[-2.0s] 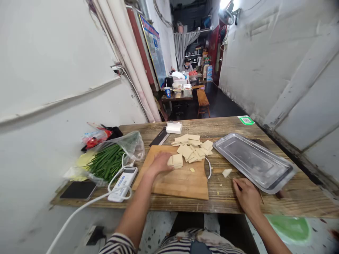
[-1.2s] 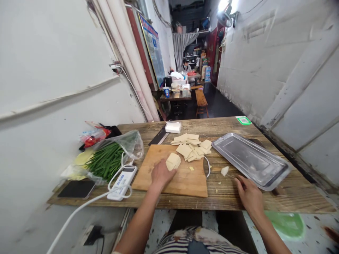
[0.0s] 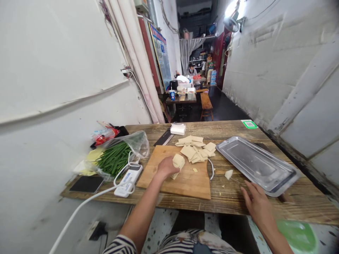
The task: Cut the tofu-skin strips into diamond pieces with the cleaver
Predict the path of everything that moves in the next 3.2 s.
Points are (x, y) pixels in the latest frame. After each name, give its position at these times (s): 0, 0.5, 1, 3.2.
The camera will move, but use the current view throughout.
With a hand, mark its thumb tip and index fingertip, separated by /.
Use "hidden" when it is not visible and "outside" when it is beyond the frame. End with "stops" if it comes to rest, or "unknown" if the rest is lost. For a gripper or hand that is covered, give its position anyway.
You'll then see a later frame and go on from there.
right hand: (242, 189)/(244, 181) (242, 190)/(244, 182) (240, 183)/(238, 184) (323, 202)/(298, 200)

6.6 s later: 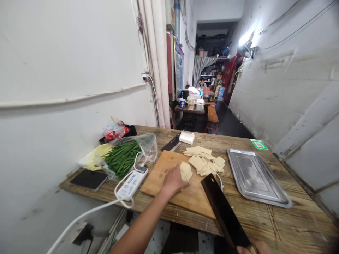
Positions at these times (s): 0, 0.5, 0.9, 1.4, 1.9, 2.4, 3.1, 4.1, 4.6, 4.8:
black cleaver: hidden (225, 206) (223, 209) (222, 213) (222, 213) (213, 198) (205, 196) (234, 212) (232, 208) (230, 207)
stack of tofu-skin strips: (185, 171) (187, 170) (178, 160) (177, 158) (176, 159) (175, 164) stops
stack of tofu-skin strips: hidden hidden hidden hidden hidden (189, 190) (188, 193) (192, 182) (192, 185) (193, 187)
left hand: (188, 182)/(181, 164) (187, 180)/(183, 160) (180, 167)/(175, 154) (178, 162)/(175, 152) (178, 161)/(175, 155) (190, 202)/(187, 188) (187, 202)/(187, 194) (194, 188)/(190, 176) (193, 199)/(193, 176) (194, 195)/(196, 177)

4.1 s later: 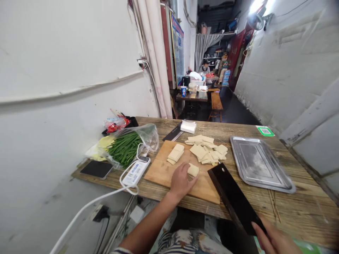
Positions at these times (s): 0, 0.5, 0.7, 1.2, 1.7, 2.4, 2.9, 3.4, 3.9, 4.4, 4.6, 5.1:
black cleaver: (234, 198) (232, 194) (231, 193) (220, 186) (216, 181) (212, 182) (209, 182) (207, 180) (215, 173) (225, 181) (224, 182) (221, 184)
stack of tofu-skin strips: (193, 170) (193, 173) (194, 175) (194, 176) (196, 177) (195, 177) (193, 177) (194, 178) (194, 174) (191, 167) (189, 165) (186, 159)
left hand: (195, 176)/(191, 165) (194, 187)/(194, 165) (195, 183)/(197, 166) (192, 185)/(192, 168) (195, 184)/(194, 173) (193, 184)/(194, 177) (192, 185)/(196, 181) (192, 186)/(195, 181) (193, 182)/(193, 174) (192, 172)/(195, 170) (192, 161)/(195, 159) (180, 154)/(177, 147)
right hand: (253, 224)/(247, 219) (250, 221)/(245, 220) (249, 218)/(244, 221) (238, 205)/(235, 207) (234, 199)/(235, 205) (231, 197)/(231, 202) (228, 193)/(229, 198) (226, 190)/(224, 192) (233, 196)/(232, 195) (235, 207)/(234, 207) (235, 207)/(234, 208) (233, 209)/(231, 205)

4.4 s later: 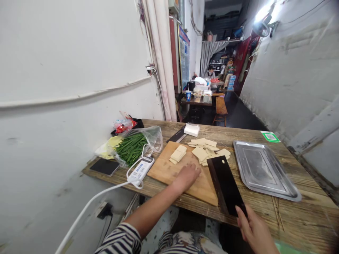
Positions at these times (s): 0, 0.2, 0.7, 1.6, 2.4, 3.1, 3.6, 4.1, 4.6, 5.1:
black cleaver: (226, 185) (226, 185) (222, 187) (223, 187) (225, 183) (214, 193) (214, 192) (208, 192) (226, 199) (234, 197)
stack of tofu-skin strips: (192, 169) (191, 166) (188, 160) stops
stack of tofu-skin strips: hidden hidden hidden hidden (199, 187) (200, 187) (200, 188) (200, 187) (204, 182) (204, 182)
left hand: (194, 174)/(197, 172) (194, 163)/(197, 162) (183, 156)/(180, 149) (182, 155)/(183, 147) (198, 197)/(196, 184) (196, 200)/(198, 195) (194, 199)/(198, 196) (194, 199)/(199, 195) (182, 181)/(185, 178) (177, 178)/(182, 174)
right hand: (236, 211)/(235, 211) (235, 211)/(235, 212) (233, 213)/(232, 209) (232, 212)/(231, 214) (242, 206)/(242, 210) (236, 210)/(238, 217) (237, 206)/(237, 213) (244, 222)/(230, 213) (254, 223)/(252, 230) (253, 226)/(250, 227)

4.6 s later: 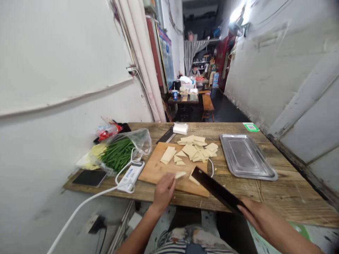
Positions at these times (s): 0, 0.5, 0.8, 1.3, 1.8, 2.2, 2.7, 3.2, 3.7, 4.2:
black cleaver: (216, 189) (223, 186) (224, 188) (228, 187) (219, 188) (212, 188) (207, 175) (199, 177) (199, 173) (199, 173)
stack of tofu-skin strips: (195, 177) (195, 177) (195, 177) (198, 177) (189, 176) (188, 175) stops
left hand: (174, 180)/(177, 176) (170, 177)/(174, 173) (168, 177)/(176, 166) (194, 184)/(201, 174) (186, 183)/(187, 168) (187, 182)/(185, 170) (186, 183)/(188, 178) stops
right hand: (240, 206)/(240, 212) (240, 208)/(238, 210) (240, 208)/(239, 212) (244, 210)/(242, 212) (237, 208)/(235, 213) (229, 208)/(227, 210) (225, 192)/(227, 196) (216, 186)/(217, 190) (215, 181)/(218, 186) (215, 181)/(218, 185)

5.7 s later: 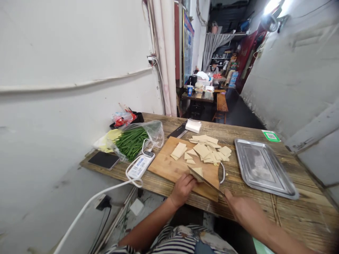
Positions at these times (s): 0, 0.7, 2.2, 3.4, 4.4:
black cleaver: (206, 181) (209, 168) (214, 183) (187, 169) (182, 165)
stack of tofu-skin strips: (179, 151) (179, 151) hidden (175, 173) (175, 175)
stack of tofu-skin strips: (197, 174) (197, 173) (195, 167) hidden hidden
left hand: (195, 184)/(199, 181) (194, 177)/(199, 177) unknown
right hand: (232, 198)/(227, 201) (226, 185)/(227, 189) (230, 206)/(228, 206) (204, 175)/(207, 180) (197, 173)/(199, 175)

